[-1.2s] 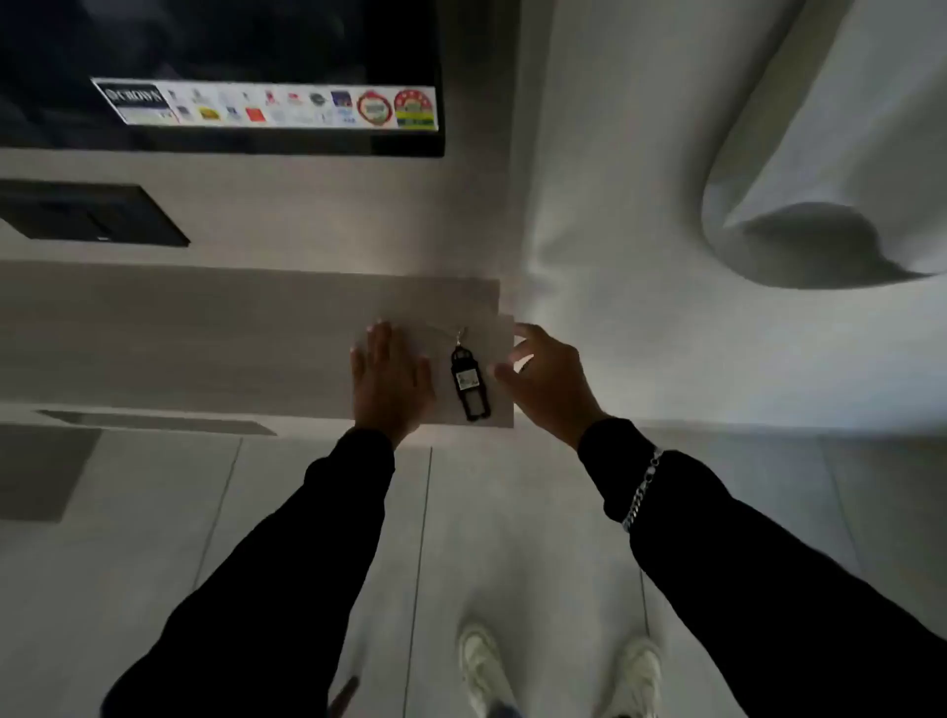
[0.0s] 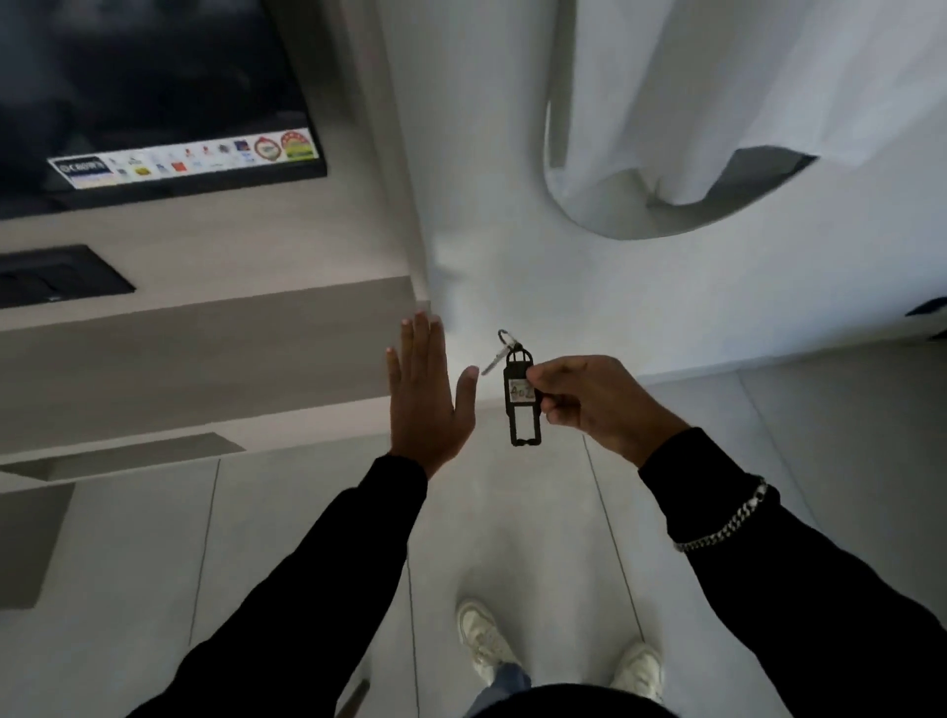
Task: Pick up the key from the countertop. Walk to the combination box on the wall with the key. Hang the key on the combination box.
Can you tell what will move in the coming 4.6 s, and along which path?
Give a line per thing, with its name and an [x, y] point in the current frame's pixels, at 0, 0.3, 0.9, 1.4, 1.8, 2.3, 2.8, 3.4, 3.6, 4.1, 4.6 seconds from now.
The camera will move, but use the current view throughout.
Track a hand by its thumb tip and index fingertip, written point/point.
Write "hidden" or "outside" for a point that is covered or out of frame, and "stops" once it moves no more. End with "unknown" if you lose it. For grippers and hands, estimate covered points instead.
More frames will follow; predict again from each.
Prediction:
key with black numbered fob: [521, 391] [831, 458] outside outside outside outside outside outside outside outside outside
left hand: [467, 367]/[432, 322] [735, 401]/[692, 325] outside outside outside outside outside outside outside outside outside
right hand: [524, 376]/[523, 381] [828, 433]/[818, 439] outside outside outside outside outside outside outside outside outside

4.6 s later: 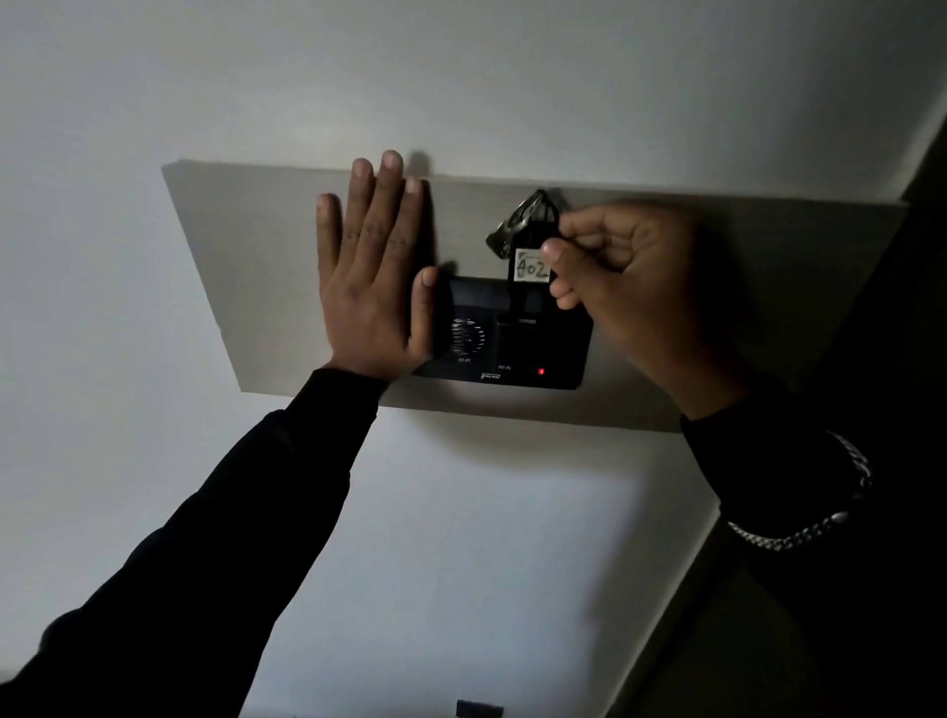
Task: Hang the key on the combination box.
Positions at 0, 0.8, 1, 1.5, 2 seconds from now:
key with black numbered fob: [531, 264] [526, 285] [523, 288] [523, 288] [523, 303]
right hand: [549, 243]/[553, 226] [502, 237]/[506, 235] [498, 222]/[513, 222] [520, 230]/[523, 224] [527, 246]/[523, 247]

